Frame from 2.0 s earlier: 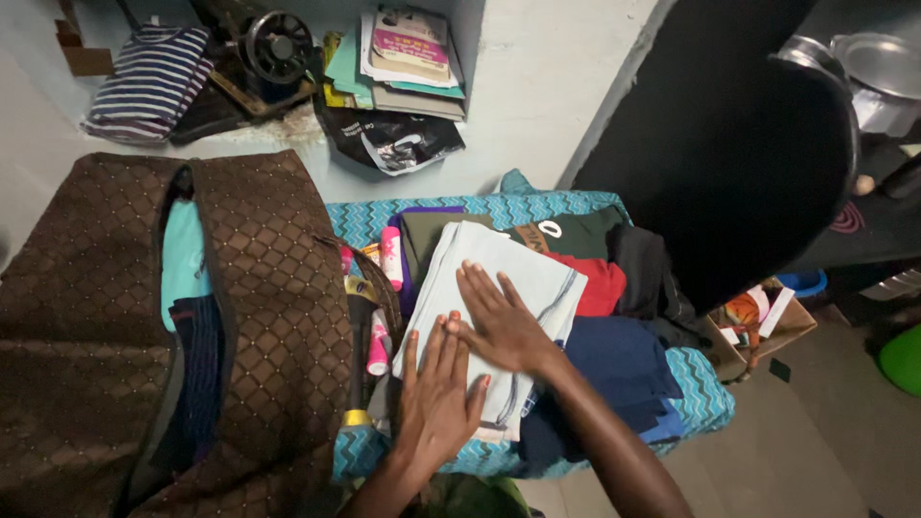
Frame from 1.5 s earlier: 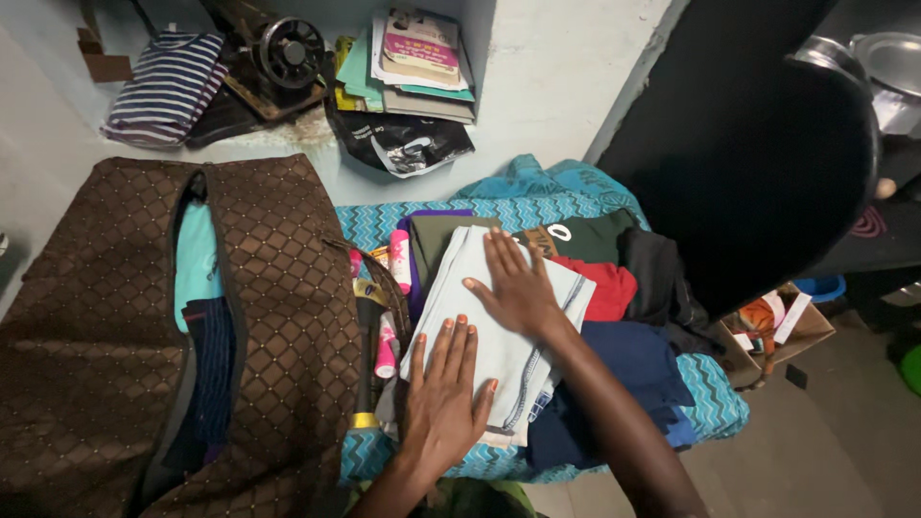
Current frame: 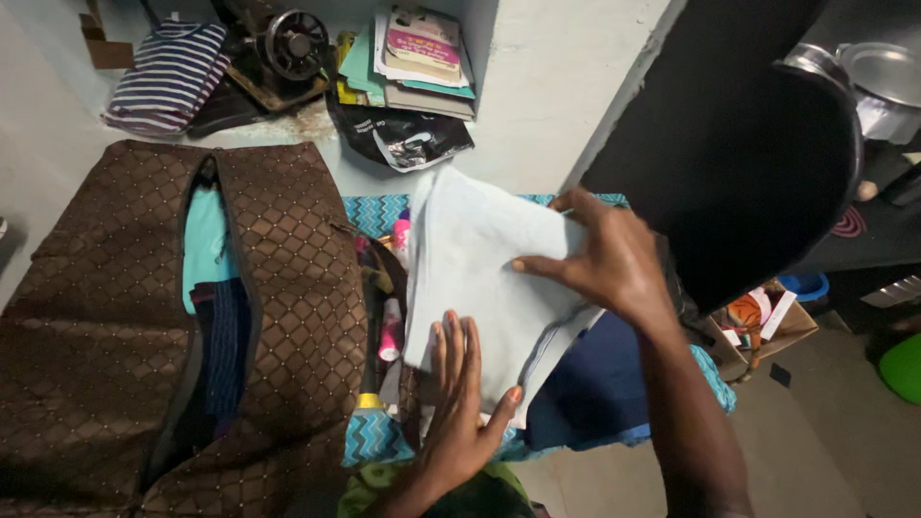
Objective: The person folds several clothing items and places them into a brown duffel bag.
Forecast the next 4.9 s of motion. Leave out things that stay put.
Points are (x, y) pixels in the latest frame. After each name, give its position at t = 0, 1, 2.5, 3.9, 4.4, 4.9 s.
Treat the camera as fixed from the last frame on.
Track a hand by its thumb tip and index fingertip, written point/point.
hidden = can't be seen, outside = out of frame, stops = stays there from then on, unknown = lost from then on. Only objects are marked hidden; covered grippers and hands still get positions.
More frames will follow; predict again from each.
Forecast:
light blue and navy denim garment: (492, 295) (467, 374) (423, 183) (99, 343) (146, 365) (161, 360)
brown patterned duffel bag: (194, 331) (194, 331) (196, 345) (142, 359) (137, 362) (120, 363)
left hand: (517, 391)/(464, 321) (401, 338)/(432, 330) (195, 382)/(189, 364) outside outside outside
right hand: (518, 274)/(557, 213) (496, 483)/(506, 421) (452, 272)/(480, 223) (70, 374)/(121, 319) (147, 344)/(158, 343) (167, 353)/(173, 337)

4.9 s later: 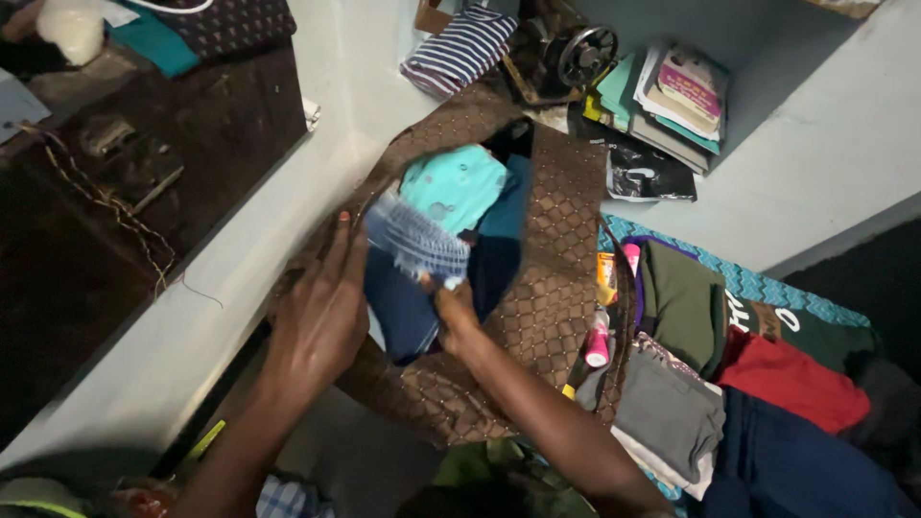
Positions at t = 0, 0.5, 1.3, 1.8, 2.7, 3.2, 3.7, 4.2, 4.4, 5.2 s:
light blue and navy denim garment: (410, 276) (400, 272) (417, 264) (417, 265) (422, 264) (413, 272) (415, 276) (413, 271) (412, 275) (393, 264)
left hand: (353, 296)/(357, 221) (350, 302)/(361, 230) (422, 333)/(417, 285) (444, 357)/(425, 282) (445, 359)/(428, 282) (444, 351)/(424, 282) (433, 354)/(428, 306) (431, 344)/(443, 292) (442, 348)/(442, 336) (445, 284)/(444, 257)
right hand: (421, 273)/(424, 262) (401, 289)/(438, 219) (452, 221)/(436, 203) (468, 250)/(418, 201) (444, 237)/(431, 211) (426, 272)/(434, 224) (467, 296)/(459, 262) (463, 279)/(458, 244) (495, 293)/(488, 265) (478, 247)/(470, 231)

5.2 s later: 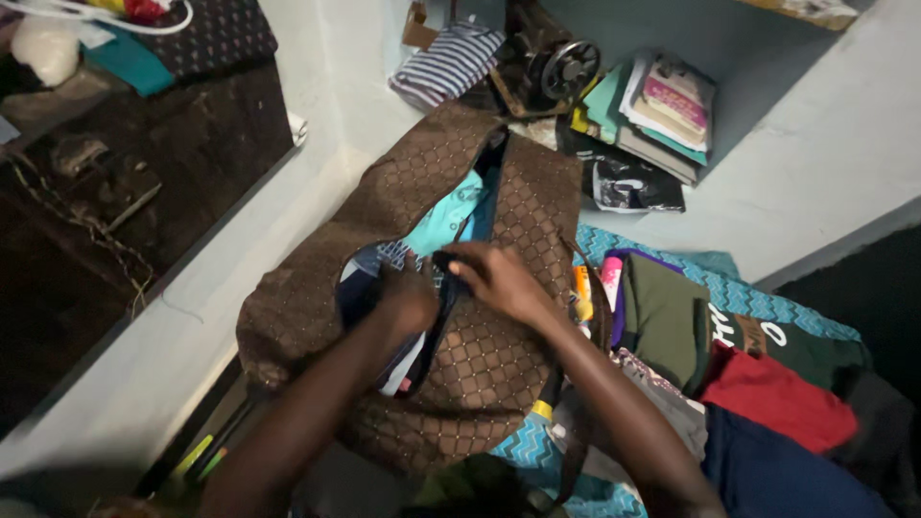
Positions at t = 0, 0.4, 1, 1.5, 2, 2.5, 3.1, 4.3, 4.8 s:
light blue and navy denim garment: (371, 285) (395, 308) (395, 307) (399, 311) (407, 239) (410, 227) (420, 209) (428, 196) (425, 209)
brown patterned duffel bag: (420, 292) (426, 290) (424, 283) (421, 284) (420, 288) (428, 293) (427, 280) (426, 270) (428, 263)
left hand: (424, 305)/(425, 276) (403, 376)/(401, 372) (357, 320)/(346, 258) (354, 311)/(350, 247) (375, 276)/(368, 218) (383, 245)/(353, 183) (380, 171)/(386, 116) (395, 190)/(376, 204) (394, 181)/(380, 198)
right hand: (452, 269)/(445, 252) (398, 283)/(423, 273) (389, 302)/(421, 250) (394, 310)/(394, 262) (426, 211)/(419, 163) (454, 187)/(449, 171) (441, 174)/(461, 127) (405, 195)/(442, 144) (410, 181)/(433, 157)

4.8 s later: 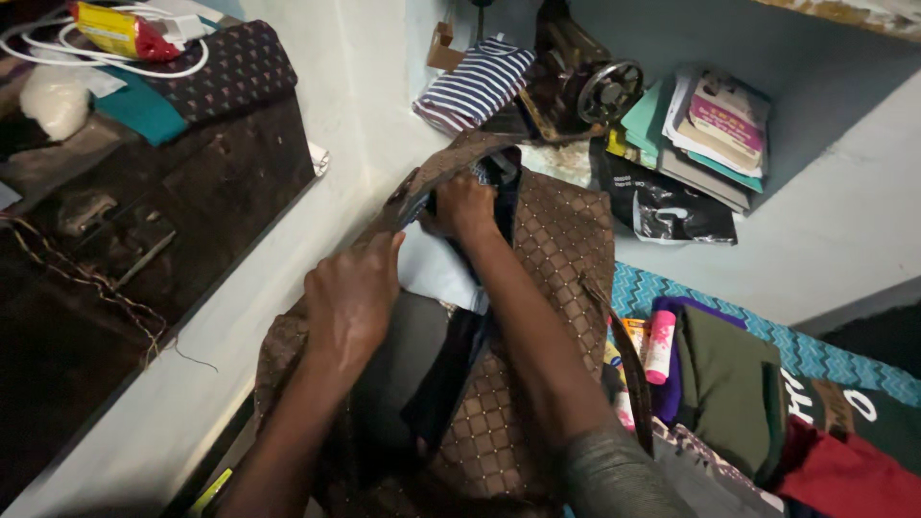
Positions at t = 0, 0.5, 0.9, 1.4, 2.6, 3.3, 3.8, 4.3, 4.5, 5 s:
light blue and navy denim garment: (439, 252) (467, 218) (461, 251) stops
brown patterned duffel bag: (439, 331) (433, 338) (431, 352) (433, 341) (442, 335) stops
left hand: (400, 242)/(385, 259) (461, 325)/(471, 303) (477, 313)/(448, 308) (439, 267)/(388, 254) outside outside outside outside outside (800, 509)/(808, 485)
right hand: (423, 223)/(447, 196) (458, 265)/(451, 219) (505, 368)/(547, 355) (568, 438)/(610, 407) (587, 513)/(568, 427) outside outside outside outside outside

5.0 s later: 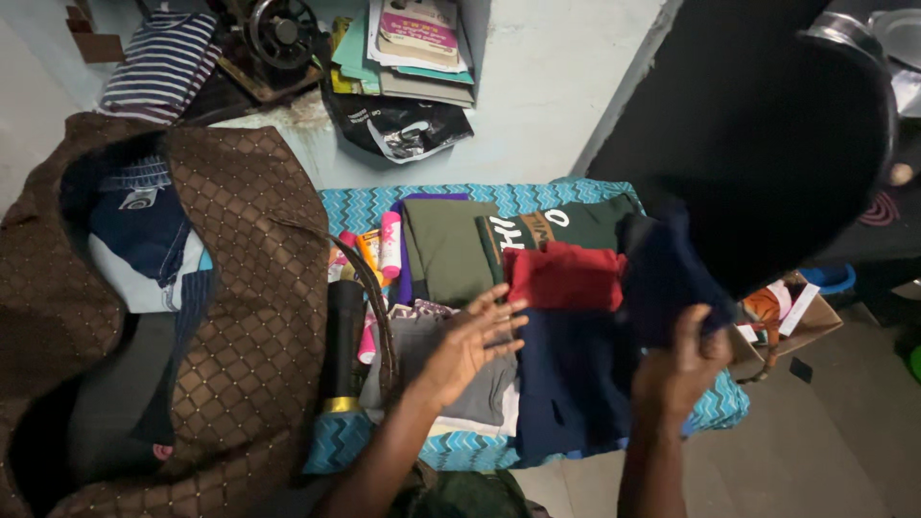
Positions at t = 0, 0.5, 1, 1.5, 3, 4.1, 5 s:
folded navy blue garment: (671, 281) (463, 323) (466, 325) (463, 291) (493, 310) (517, 315) (514, 311)
left hand: (485, 307)/(505, 289) (416, 283)/(474, 283) (406, 288)/(464, 288) (433, 301)/(476, 295) (436, 293)/(465, 302) (472, 303)/(476, 281) (491, 295)/(491, 276)
right hand: (603, 322)/(616, 301) (502, 321)/(513, 281) (508, 360)/(481, 321) (456, 340)/(470, 315) (552, 330)/(583, 276) (619, 354)/(667, 334) (532, 321)/(558, 283)

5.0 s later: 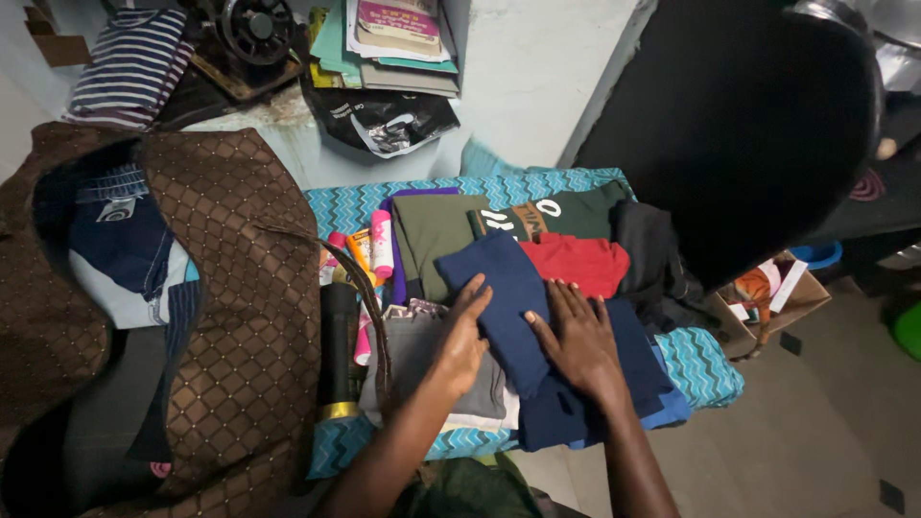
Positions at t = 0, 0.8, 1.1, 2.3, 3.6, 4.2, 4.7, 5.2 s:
folded navy blue garment: (511, 309) (440, 327) (300, 345) (206, 245) (225, 222) (233, 196) (228, 210) (235, 219)
left hand: (487, 295)/(486, 274) (445, 349)/(410, 266) (295, 369)/(239, 278) (187, 210)/(178, 167) (244, 253)/(234, 219) (236, 230)/(232, 192) (225, 247)/(228, 216) (236, 260)/(225, 224)
right hand: (530, 319)/(554, 279) (466, 321)/(503, 243) (336, 338)/(326, 291) (259, 228)/(254, 210) (234, 233)/(229, 196) (227, 198)/(233, 191) (226, 223)/(233, 197) (249, 249)/(260, 231)

